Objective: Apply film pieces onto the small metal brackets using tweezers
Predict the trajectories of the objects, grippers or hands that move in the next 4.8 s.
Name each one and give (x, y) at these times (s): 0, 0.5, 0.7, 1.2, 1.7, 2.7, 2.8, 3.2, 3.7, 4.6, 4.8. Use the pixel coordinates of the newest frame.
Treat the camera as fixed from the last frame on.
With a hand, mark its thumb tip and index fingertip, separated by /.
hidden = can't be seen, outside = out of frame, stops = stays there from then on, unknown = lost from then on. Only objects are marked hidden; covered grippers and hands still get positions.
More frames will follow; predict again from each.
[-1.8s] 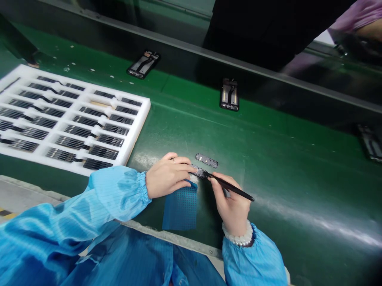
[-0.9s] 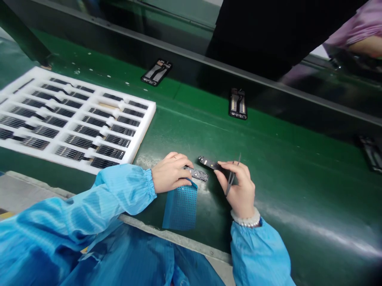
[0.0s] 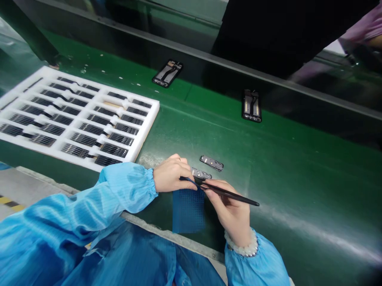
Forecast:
black tweezers: (230, 195) (228, 192) (227, 191) (227, 190) (235, 188) (238, 179) (238, 179) (237, 184) (234, 190) (229, 194) (228, 192)
blue film sheet: (189, 207) (188, 209) (187, 210) (187, 210) (188, 209) (183, 210) (183, 210) (183, 209) (183, 209) (180, 209) (179, 211)
right hand: (207, 191)/(205, 183) (206, 190)/(203, 183) (206, 189)/(202, 183) (207, 188)/(204, 182) (215, 184)/(212, 180) (220, 176)/(217, 174) (220, 175)/(217, 173) (219, 180)/(217, 176) (221, 185)/(220, 177) (211, 185)/(216, 181) (210, 187)/(215, 182)

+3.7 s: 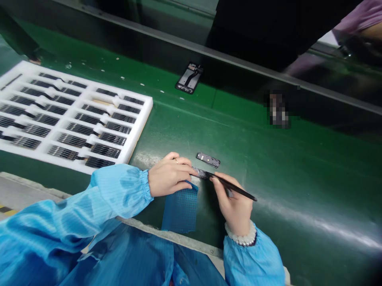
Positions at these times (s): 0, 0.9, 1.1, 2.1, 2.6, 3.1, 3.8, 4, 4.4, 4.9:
black tweezers: (232, 187) (226, 191) (225, 188) (243, 193) (228, 194) (228, 194) (228, 192) (227, 192) (231, 192) (237, 183)
small metal bracket: (199, 173) (200, 173) (198, 174) (209, 160) stops
right hand: (218, 181)/(217, 174) (208, 182)/(213, 178) (207, 184)/(212, 180) (225, 184)/(221, 171) (206, 192)/(205, 184) (205, 190)/(203, 184) (205, 190)/(204, 183) (205, 190)/(204, 184) (209, 188)/(208, 184) (217, 179)/(215, 178)

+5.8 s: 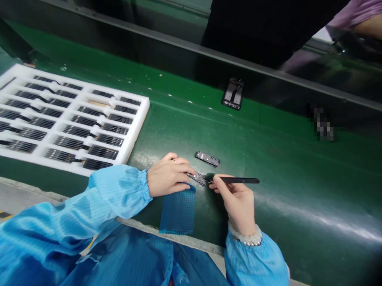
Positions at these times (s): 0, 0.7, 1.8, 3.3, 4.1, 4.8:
black tweezers: (234, 180) (233, 184) (234, 187) (213, 186) (232, 184) (237, 189)
blue film sheet: (178, 211) (178, 209) (179, 209) (177, 211) (177, 209) (187, 203)
small metal bracket: (197, 178) (198, 178) (198, 178) (194, 170) (208, 164) (207, 157)
left hand: (191, 186)/(185, 185) (191, 184)/(185, 184) (191, 184)/(185, 184) (189, 185)/(185, 184) (190, 185)/(187, 182) (191, 185)/(191, 178)
right hand: (214, 177)/(213, 177) (213, 180)/(213, 179) (214, 182)/(212, 181) (205, 184)/(202, 175) (215, 175)/(214, 171) (219, 183)/(215, 171)

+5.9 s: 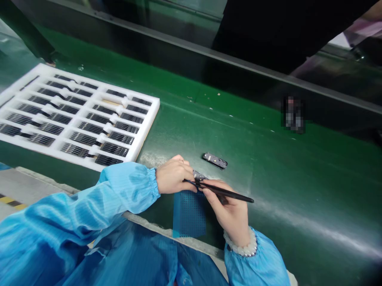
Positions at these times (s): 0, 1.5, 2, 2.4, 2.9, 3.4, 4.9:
black tweezers: (226, 192) (241, 188) (241, 187) (239, 193) (242, 200) (211, 185) (244, 167)
blue film sheet: (190, 211) (185, 216) (185, 216) (185, 216) (185, 216) (182, 218) (184, 209)
small metal bracket: (201, 176) (205, 182) (205, 182) (205, 181) (205, 182) (200, 181) (177, 120)
left hand: (197, 190)/(193, 188) (199, 193)/(193, 191) (198, 193)/(193, 191) (199, 192)/(192, 190) (200, 195)/(193, 192) (195, 198)/(190, 190) (178, 125)/(175, 129)
right hand: (204, 190)/(203, 183) (223, 182)/(221, 182) (222, 182)/(220, 182) (220, 188)/(219, 185) (226, 191)/(225, 179) (203, 184)/(201, 179) (228, 160)/(235, 152)

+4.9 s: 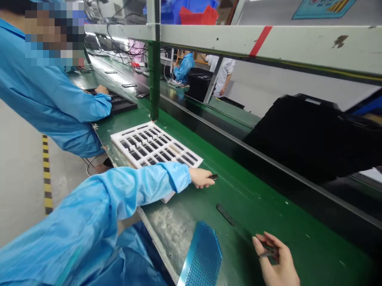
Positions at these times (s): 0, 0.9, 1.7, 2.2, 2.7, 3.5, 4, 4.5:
black tweezers: (269, 253) (252, 238) (257, 243) (262, 245) (262, 247) (254, 243) stops
small pile of metal brackets: (225, 214) (247, 227) (234, 228) (236, 225) (242, 228) (170, 137) hidden hidden
small metal bracket: (225, 213) (247, 226) (234, 227) hidden hidden hidden hidden hidden
small metal bracket: (213, 177) (232, 211) (234, 209) (232, 215) (239, 224) (170, 136) hidden hidden
left hand: (213, 181)/(209, 183) (227, 217)/(229, 212) (234, 217)/(231, 217) (232, 224)/(233, 219) (237, 233)/(237, 223) (172, 142)/(172, 138) (175, 150)/(178, 147) (170, 144)/(173, 146)
right hand: (251, 235)/(259, 231) (242, 230)/(246, 225) (242, 232)/(247, 232) (250, 233)/(252, 232) (250, 231)/(251, 232) (243, 228)/(242, 228) stops

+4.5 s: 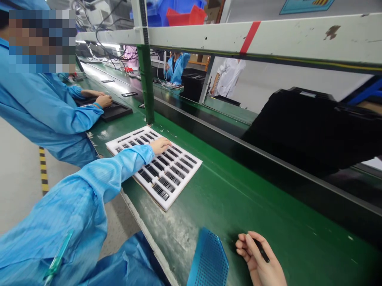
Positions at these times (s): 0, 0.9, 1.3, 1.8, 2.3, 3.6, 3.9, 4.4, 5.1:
black tweezers: (261, 251) (279, 264) (293, 278) (303, 284) outside (273, 285) outside (271, 285) outside
blue film sheet: (209, 260) (209, 260) (209, 260) (209, 260) (210, 273) (207, 282) (207, 280) (208, 284) (208, 284)
small stack of metal brackets: hidden (173, 151) (230, 214) (226, 228) (228, 234) stops
left hand: (168, 149)/(171, 150) (170, 154)/(172, 153) (219, 215)/(221, 210) (219, 226)/(224, 224) (213, 246)/(218, 231) (225, 264)/(230, 261) (225, 266)/(230, 260) (224, 265)/(225, 262) (223, 263)/(223, 261)
right hand: (247, 235)/(247, 235) (263, 245)/(262, 243) (275, 258)/(275, 256) (290, 271)/(291, 264) (297, 273)/(275, 256) (247, 270)/(244, 262) (245, 270)/(242, 262) (246, 270)/(243, 263) (242, 270)/(239, 262)

